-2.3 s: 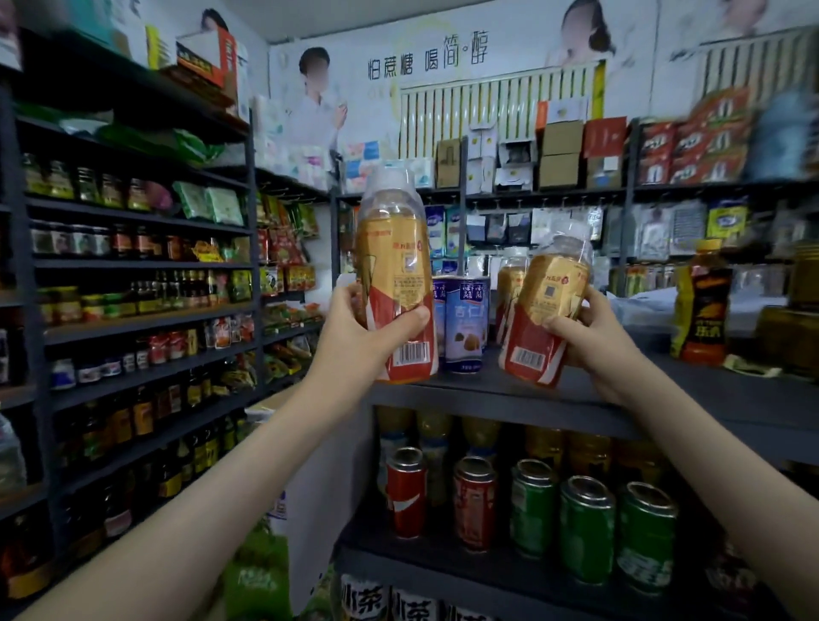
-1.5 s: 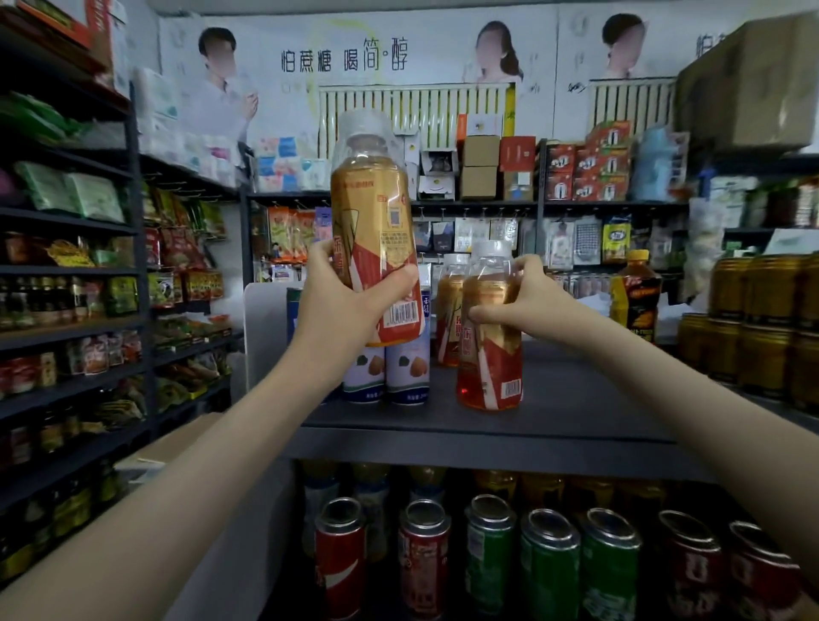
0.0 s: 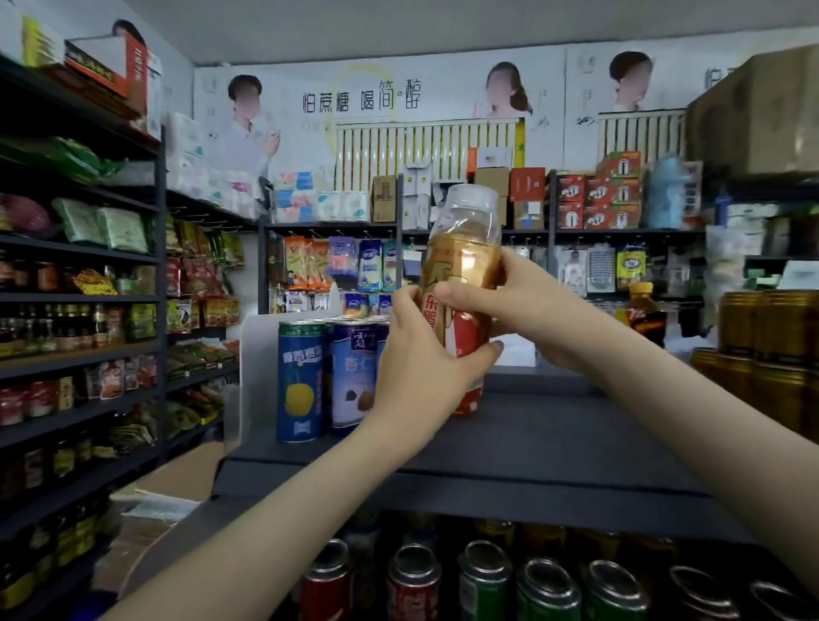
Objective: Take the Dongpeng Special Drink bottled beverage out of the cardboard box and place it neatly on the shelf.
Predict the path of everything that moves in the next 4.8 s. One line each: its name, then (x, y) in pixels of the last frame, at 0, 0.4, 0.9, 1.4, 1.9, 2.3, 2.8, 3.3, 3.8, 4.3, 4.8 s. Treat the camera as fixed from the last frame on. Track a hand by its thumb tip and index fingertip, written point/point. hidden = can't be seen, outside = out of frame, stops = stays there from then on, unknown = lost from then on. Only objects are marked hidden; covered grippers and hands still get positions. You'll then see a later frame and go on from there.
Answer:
gold and red Dongpeng drink bottle: (461, 297) (538, 305) (499, 368) (461, 357) (462, 352) (464, 363) stops
left hand: (506, 342)/(436, 287) (511, 352)/(520, 340) (444, 360)/(434, 305) (413, 386)/(412, 320) (400, 383)/(402, 325) outside/(305, 560) unknown
right hand: (427, 292)/(444, 267) (545, 286)/(513, 291) (491, 365)/(490, 341) (457, 352)/(462, 334) (470, 343)/(480, 317) (343, 559)/(331, 549) unknown

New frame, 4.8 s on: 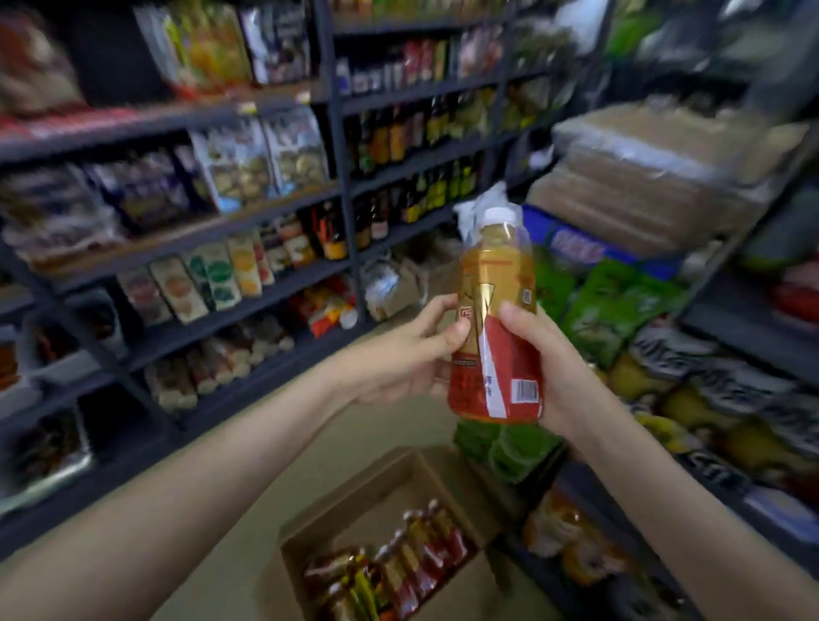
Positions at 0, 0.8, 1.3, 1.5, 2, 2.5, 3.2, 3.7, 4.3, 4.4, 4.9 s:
gold and red Dongpeng drink bottle: (496, 315) hidden outside outside outside outside stops
gold and red Dongpeng drink bottle: (426, 543) (426, 543) (426, 543) (426, 543) (426, 543) (426, 543) (426, 543) (427, 537) (427, 530) (428, 529) (401, 526)

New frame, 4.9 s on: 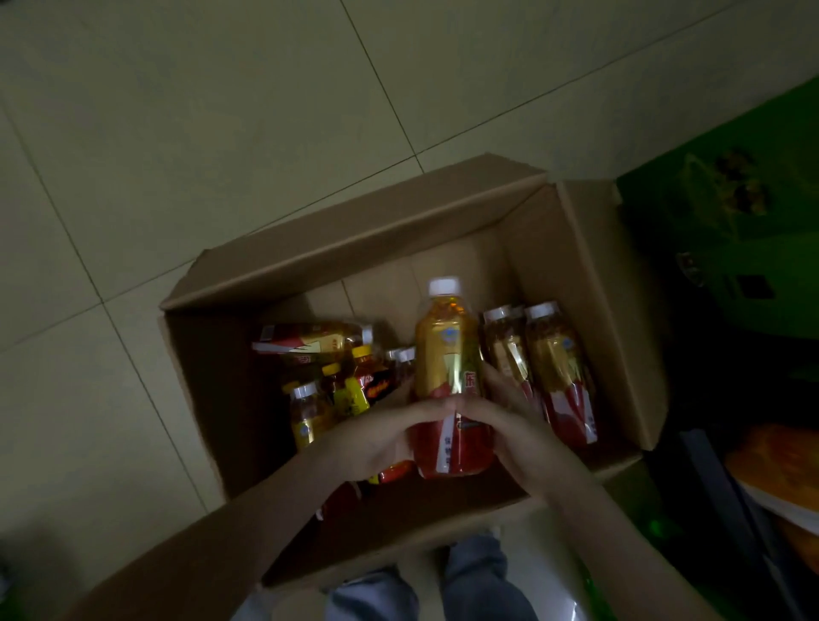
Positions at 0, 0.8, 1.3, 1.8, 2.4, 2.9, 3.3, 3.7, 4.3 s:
gold and red Dongpeng drink bottle: (449, 380) (432, 356) (423, 368) (412, 402) hidden hidden hidden hidden hidden
gold and red Dongpeng drink bottle: (561, 374) (554, 364) (545, 371) (596, 406) hidden hidden hidden hidden hidden
left hand: (464, 408)/(452, 375) (441, 395)/(446, 366) (435, 403)/(426, 360) (422, 501)/(418, 393) unknown
right hand: (443, 401)/(444, 360) (527, 393)/(582, 354) (518, 412)/(573, 361) (568, 508)/(608, 385) unknown

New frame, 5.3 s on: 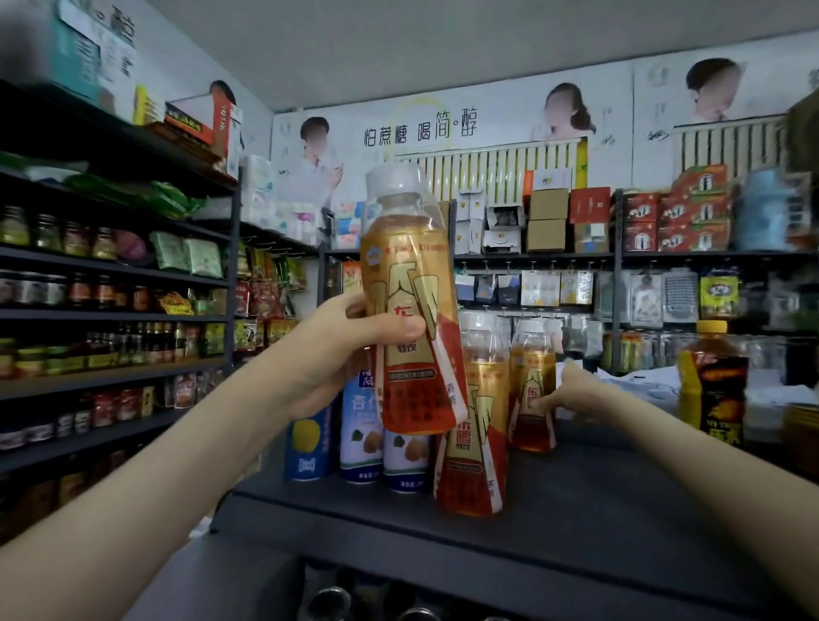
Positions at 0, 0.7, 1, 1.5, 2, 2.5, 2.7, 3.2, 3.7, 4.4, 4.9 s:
gold and red Dongpeng drink bottle: (411, 301) (592, 318) (584, 355) (539, 400) (540, 393) (555, 396) (548, 398) (541, 393) (546, 407) (546, 407) hidden
gold and red Dongpeng drink bottle: (532, 387) (555, 448) hidden hidden hidden hidden hidden hidden hidden hidden hidden
left hand: (425, 344)/(430, 310) (636, 352)/(599, 309) (539, 348)/(510, 286) (497, 386)/(472, 317) (499, 449)/(484, 304) (495, 451)/(478, 307) (493, 453)/(474, 309) (497, 447)/(479, 305) (515, 511)/(489, 397) outside unknown
right hand: (521, 411)/(552, 376) (611, 387)/(575, 318) (587, 404)/(570, 357) (538, 425)/(535, 403) (536, 411)/(538, 400) (555, 418)/(554, 408) (550, 420)/(546, 410) (534, 416)/(550, 397) (564, 467)/(567, 448) outside unknown

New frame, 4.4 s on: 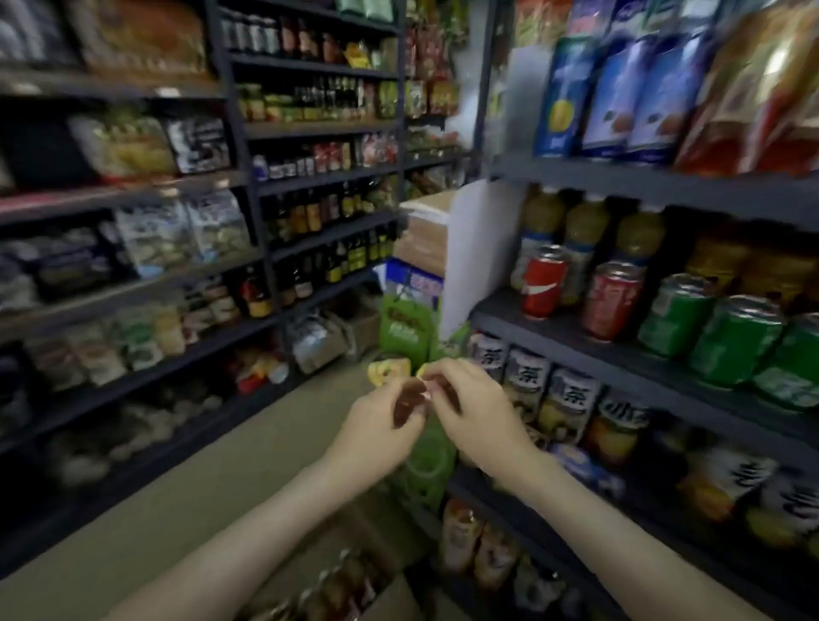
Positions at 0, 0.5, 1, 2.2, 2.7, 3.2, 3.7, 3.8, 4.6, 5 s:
gold and red Dongpeng drink bottle: hidden hidden (320, 577) (295, 603) outside (247, 528) (278, 444) (303, 427) outside (757, 115)
gold and red Dongpeng drink bottle: hidden hidden hidden (321, 574) (343, 590) (289, 511) (309, 441) (335, 427) outside outside
left hand: (420, 411)/(428, 392) (127, 567)/(130, 559) outside/(250, 611) (299, 603)/(300, 604) outside (254, 528)/(250, 530) (278, 460)/(289, 441) (302, 447)/(318, 424) outside/(818, 299) (805, 151)/(749, 121)
right hand: (432, 382)/(422, 378) (222, 514)/(217, 495) (315, 612)/(315, 595) (298, 603)/(297, 607) (338, 610)/(358, 584) (285, 519)/(298, 522) (300, 459)/(310, 449) (321, 450)/(330, 428) outside outside

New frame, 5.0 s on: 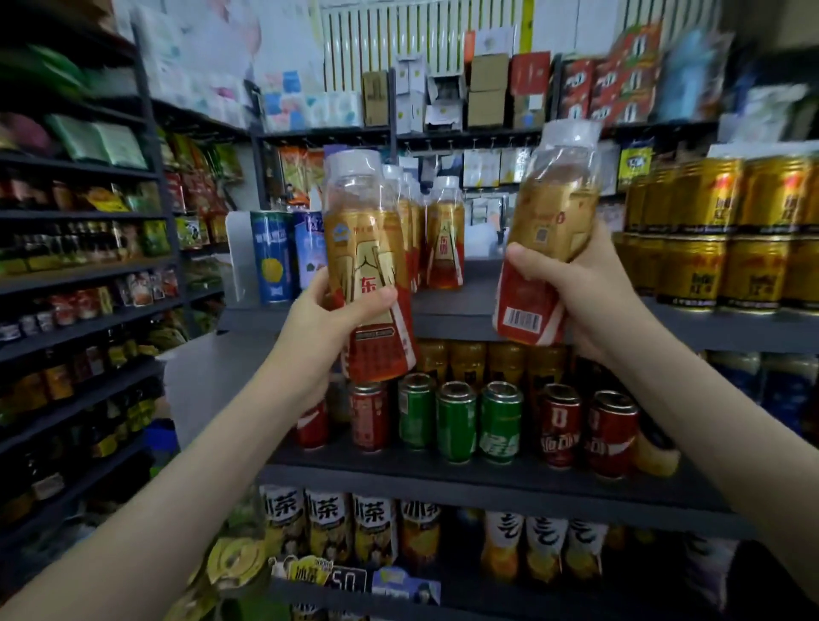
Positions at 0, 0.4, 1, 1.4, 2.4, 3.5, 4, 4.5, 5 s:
gold and red Dongpeng drink bottle: (369, 269) (317, 214) (354, 220) (371, 212) (346, 221) (429, 224) (454, 228) (433, 230) (443, 232)
gold and red Dongpeng drink bottle: (548, 236) (472, 232) (468, 230) (464, 231) (444, 229) hidden (428, 222) hidden hidden
left hand: (394, 296)/(376, 268) (337, 233)/(331, 211) (367, 237)/(364, 218) (387, 227)/(379, 209) (362, 235)/(353, 217) (448, 237)/(433, 213) (397, 226)/(381, 212) (400, 255)/(362, 208) (403, 257)/(364, 209)
right hand: (505, 251)/(547, 220) (427, 240)/(486, 215) (459, 259)/(479, 216) (449, 241)/(478, 217) (444, 241)/(446, 221) (427, 227)/(422, 222) (450, 230)/(452, 230) (423, 255)/(431, 232) (426, 258)/(448, 219)

